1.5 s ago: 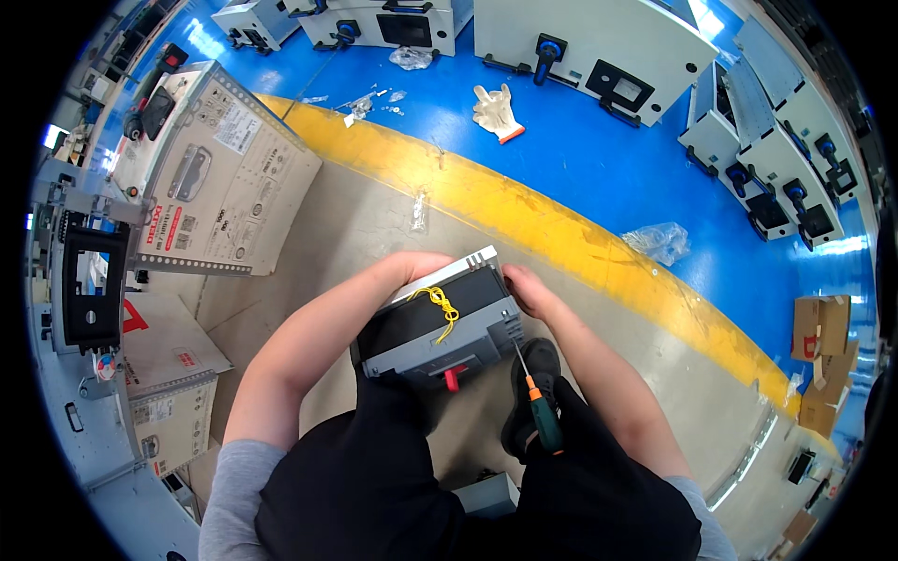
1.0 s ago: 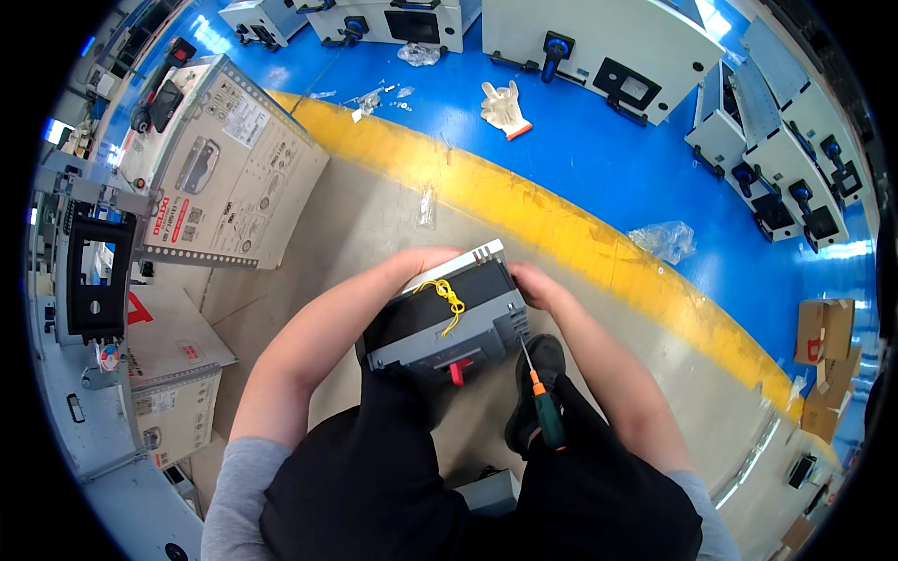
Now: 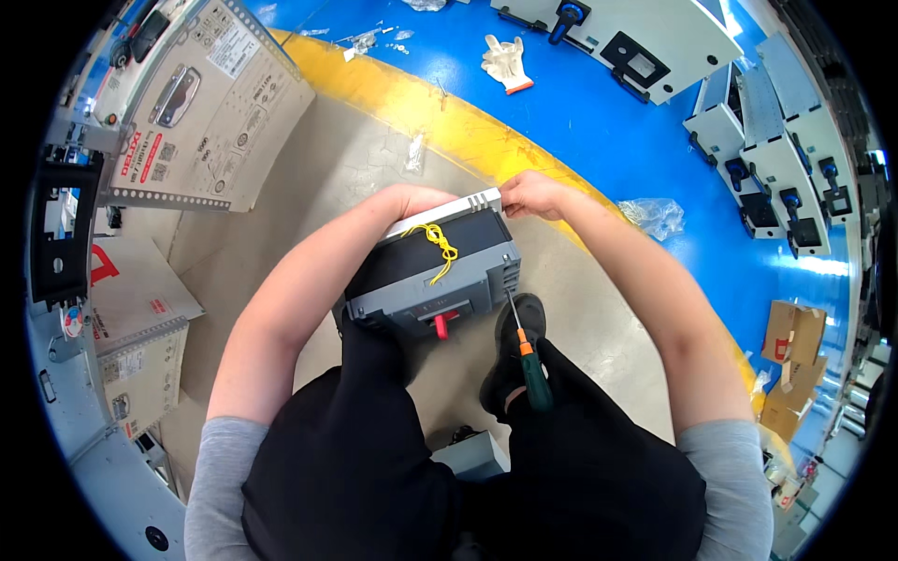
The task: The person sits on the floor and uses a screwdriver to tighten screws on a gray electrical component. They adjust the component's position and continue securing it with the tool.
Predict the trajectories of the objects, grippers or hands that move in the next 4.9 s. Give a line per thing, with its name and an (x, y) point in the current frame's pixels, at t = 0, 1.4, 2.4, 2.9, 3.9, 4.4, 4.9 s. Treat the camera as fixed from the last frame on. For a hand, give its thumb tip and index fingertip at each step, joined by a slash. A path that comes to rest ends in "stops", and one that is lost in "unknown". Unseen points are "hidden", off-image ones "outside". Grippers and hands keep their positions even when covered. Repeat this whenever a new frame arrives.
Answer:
right hand: (496, 200)/(494, 204) (501, 225)/(486, 219) (493, 226)/(489, 222) (495, 224)/(489, 221) (491, 225)/(485, 224) (497, 227)/(487, 226) (502, 227)/(493, 227)

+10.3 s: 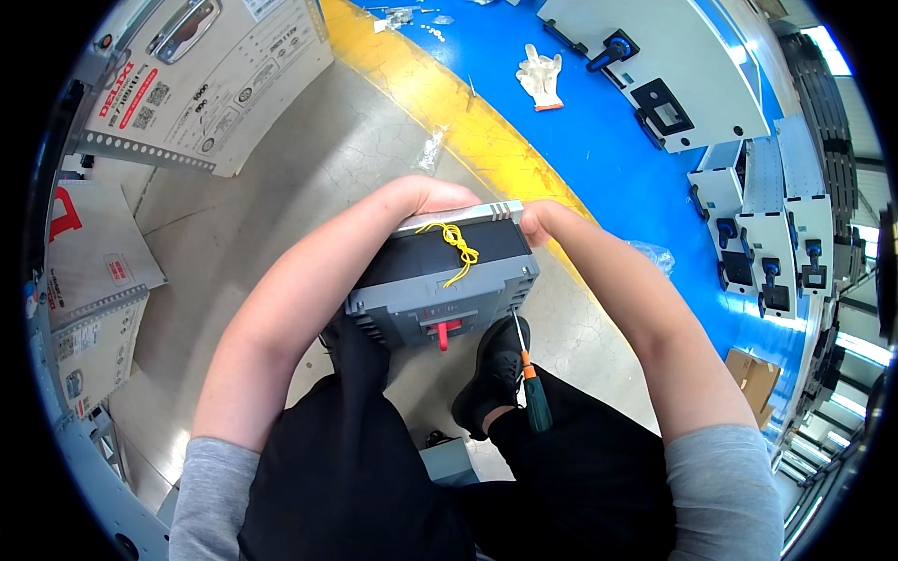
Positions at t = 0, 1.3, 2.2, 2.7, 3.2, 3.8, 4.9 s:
green and orange screwdriver: (530, 377) (530, 377) (530, 377) (530, 377) (530, 377) (538, 376) (504, 297)
left hand: (491, 217)/(490, 237) (483, 216)/(481, 231) (490, 220)/(488, 234) (482, 212)/(478, 230) (479, 214)/(476, 231) (496, 191)/(473, 203) (402, 244)/(370, 245)
right hand: (497, 244)/(487, 246) (478, 213)/(472, 237) (481, 218)/(477, 236) (484, 245)/(477, 252) (477, 229)/(471, 223) (518, 344)/(508, 354) (491, 301)/(505, 264)

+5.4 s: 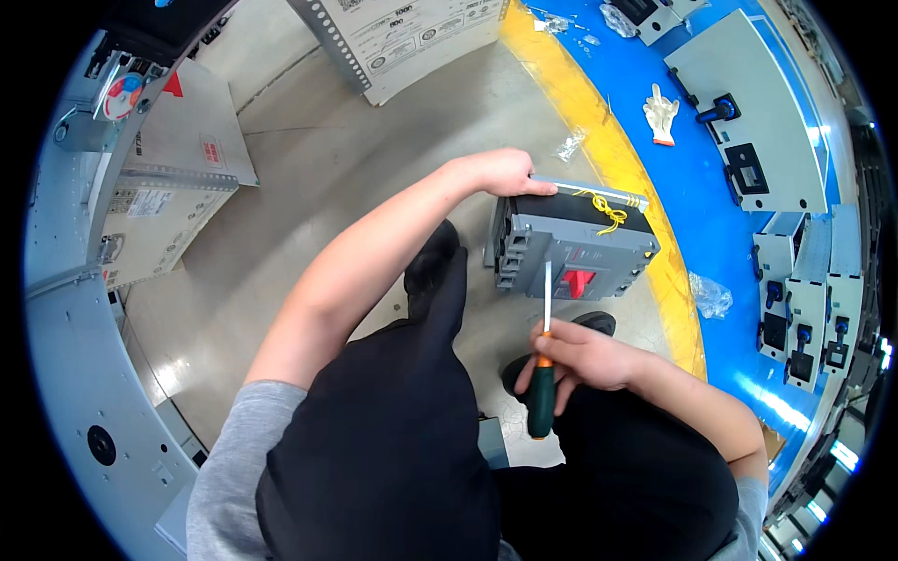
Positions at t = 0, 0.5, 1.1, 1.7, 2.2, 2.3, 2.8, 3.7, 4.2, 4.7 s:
green and orange screwdriver: (543, 367) (523, 333) (534, 339) (546, 348) (531, 366) (525, 364) (503, 361) (522, 368) (537, 348) (540, 350)
left hand: (555, 189)/(517, 186) (552, 183)/(514, 186) (552, 188)/(512, 189) (556, 197)/(517, 195) (555, 213)/(520, 210) (555, 211)/(518, 207) (548, 208)/(509, 203) (553, 209)/(511, 206) (554, 196)/(512, 194) (557, 199)/(517, 197)
right hand: (540, 336)/(535, 352) (521, 295)/(517, 314) (523, 302)/(516, 317) (534, 311)/(523, 320) (522, 331)/(520, 339) (516, 328)/(514, 336) (498, 325)/(498, 331) (513, 323)/(502, 327) (520, 288)/(504, 304) (521, 296)/(510, 311)

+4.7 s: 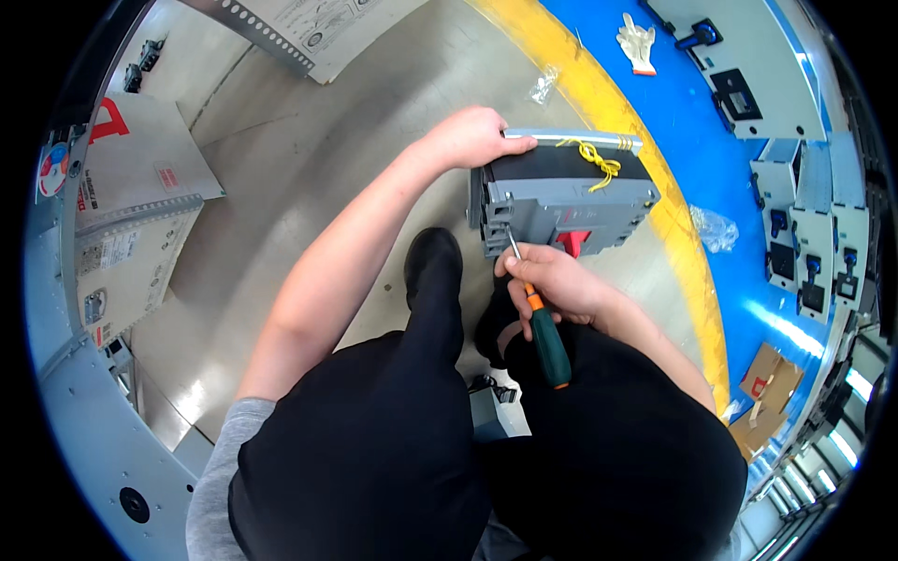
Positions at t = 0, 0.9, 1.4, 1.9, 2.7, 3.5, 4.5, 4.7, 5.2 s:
green and orange screwdriver: (540, 314) (551, 320) (579, 329) stops
left hand: (536, 145)/(492, 149) (534, 146)/(485, 158) (536, 168)/(490, 186) (535, 164)/(493, 181) (525, 157)/(496, 177) (492, 138)/(498, 162) (505, 130)/(516, 122) (504, 128)/(512, 129) (501, 168)/(508, 174)
right hand: (511, 258)/(501, 276) (521, 267)/(506, 258) (549, 290)/(530, 276) (548, 288)/(529, 276) (594, 260)/(590, 257) (517, 133)/(521, 136) (516, 135)/(518, 129) (518, 134)/(520, 128) (519, 136)/(523, 136)

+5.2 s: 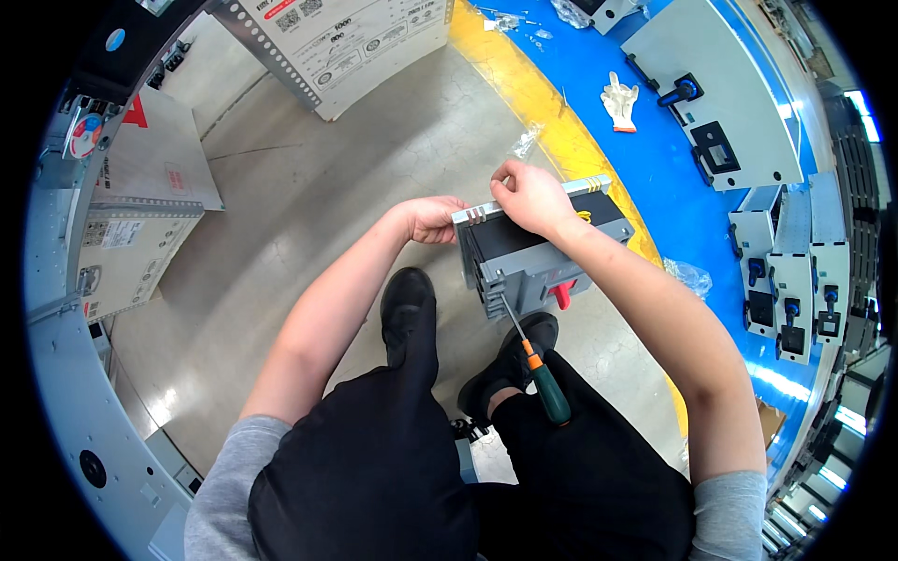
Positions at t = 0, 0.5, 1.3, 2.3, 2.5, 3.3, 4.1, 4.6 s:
gray circuit breaker on metal mounting plate: (543, 250) (542, 249) (542, 249) (544, 248) (544, 247) (545, 250) (557, 275) (560, 278)
green and orange screwdriver: (539, 367) (539, 367) (539, 367) (540, 367) (535, 369) (543, 369) (548, 384) (537, 355)
left hand: (480, 216)/(487, 222) (474, 223)/(476, 230) (468, 229)/(476, 231) (473, 228)/(483, 228) (473, 227)/(483, 228) (476, 231)/(484, 234) (485, 266)/(494, 264) (492, 280)/(494, 277)
right hand: (498, 186)/(502, 187) (498, 186)/(501, 188) (499, 199)/(503, 198) (521, 357)/(541, 354) (520, 348)/(530, 355) (541, 288)/(506, 325) (542, 301)/(524, 347) (546, 313)/(535, 341)

